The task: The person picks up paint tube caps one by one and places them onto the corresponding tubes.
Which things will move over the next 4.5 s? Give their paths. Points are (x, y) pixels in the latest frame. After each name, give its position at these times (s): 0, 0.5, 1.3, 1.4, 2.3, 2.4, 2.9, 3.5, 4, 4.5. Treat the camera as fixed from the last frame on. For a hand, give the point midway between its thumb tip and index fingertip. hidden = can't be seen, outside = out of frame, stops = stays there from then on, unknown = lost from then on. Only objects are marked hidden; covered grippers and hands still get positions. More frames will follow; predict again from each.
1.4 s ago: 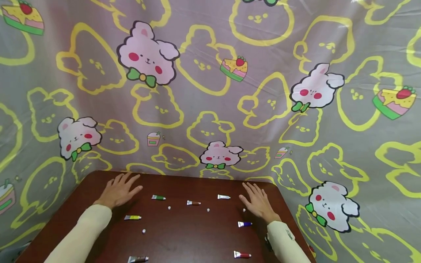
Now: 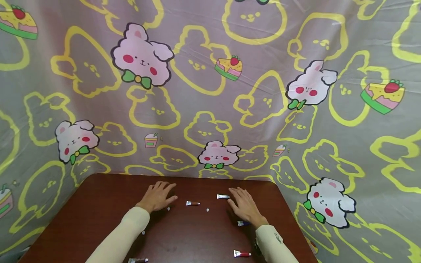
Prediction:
left hand: (175, 192) (183, 195) (190, 198) (191, 199) (193, 203) (192, 204) (191, 205) (188, 203) (187, 205) (189, 212)
right hand: (229, 196) (223, 198) (214, 202) (214, 203) (207, 211) (207, 212) (207, 212) (209, 209) (211, 211) (209, 214)

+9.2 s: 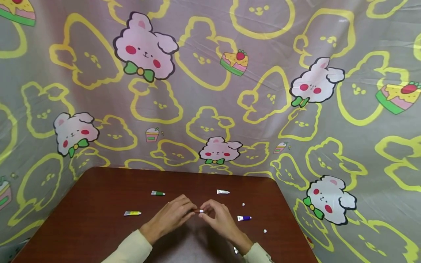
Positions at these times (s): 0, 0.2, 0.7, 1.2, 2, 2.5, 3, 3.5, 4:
reddish-brown paint tube: (196, 211) (196, 211) (198, 211) (200, 211) (194, 216) (193, 222) (193, 223) hidden hidden
small white cap: (201, 211) (202, 211) hidden hidden (198, 216) (197, 223) (197, 224) hidden hidden
left hand: (195, 213) (195, 213) (197, 213) (199, 213) (193, 217) (191, 223) (192, 223) (208, 216) (221, 215)
right hand: (199, 213) (200, 213) (201, 212) (203, 213) (219, 215) (227, 217) (235, 219) (246, 221) (256, 223)

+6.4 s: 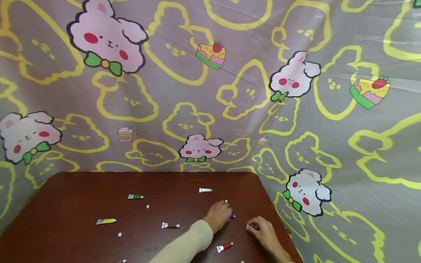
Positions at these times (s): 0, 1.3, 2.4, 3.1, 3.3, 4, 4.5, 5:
blue paint tube: (232, 217) (213, 217) (196, 218) (189, 219) (189, 220) (190, 220) (191, 218) (193, 218)
small white cap: (247, 226) (236, 222) (213, 219) (202, 217) stops
left hand: (228, 217) (211, 217) (194, 217) (188, 218) (187, 219) (189, 219) (192, 218) (193, 217)
right hand: (247, 229) (234, 223) (212, 220) (202, 218) (199, 219) (196, 219) (200, 219) (200, 217)

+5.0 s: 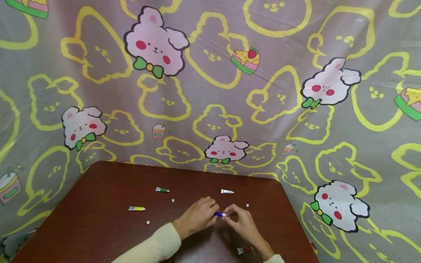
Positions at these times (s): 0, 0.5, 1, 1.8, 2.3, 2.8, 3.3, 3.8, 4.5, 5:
blue paint tube: (219, 214) (220, 213) (220, 213) (222, 215) (223, 215) (209, 208) (197, 208) (193, 210) stops
small white cap: (224, 215) (224, 214) (225, 213) hidden hidden (213, 208) (201, 209) (197, 210) stops
left hand: (216, 215) (218, 215) (218, 214) (221, 216) (220, 216) (206, 209) (195, 209) (190, 211) (189, 206) (175, 195)
right hand: (223, 216) (224, 215) (223, 214) (226, 218) (228, 219) (230, 212) (233, 210) (238, 207) (242, 204) (245, 202)

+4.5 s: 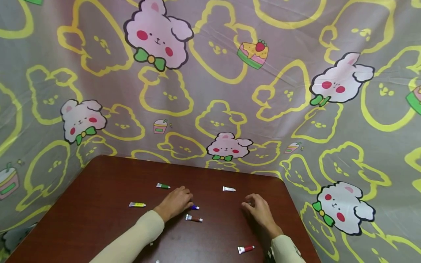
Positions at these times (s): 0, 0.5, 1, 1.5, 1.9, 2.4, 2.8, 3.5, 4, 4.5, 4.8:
green paint tube: (163, 186) (165, 186) (166, 187) (168, 187) (168, 187) (174, 187) (182, 192) (199, 202) (208, 207) (213, 211) (215, 214)
small white cap: hidden hidden hidden hidden hidden hidden (242, 207) (234, 210) (231, 212) (227, 214) (224, 215)
left hand: (190, 204) (177, 192) (169, 189) (166, 188) (167, 187) (172, 188) (182, 193) (199, 202) (207, 207) (213, 212) (215, 214)
right hand: (244, 203) (247, 200) (248, 202) (246, 203) (248, 204) (246, 205) (241, 207) (232, 211) (229, 213) (225, 215) (223, 216)

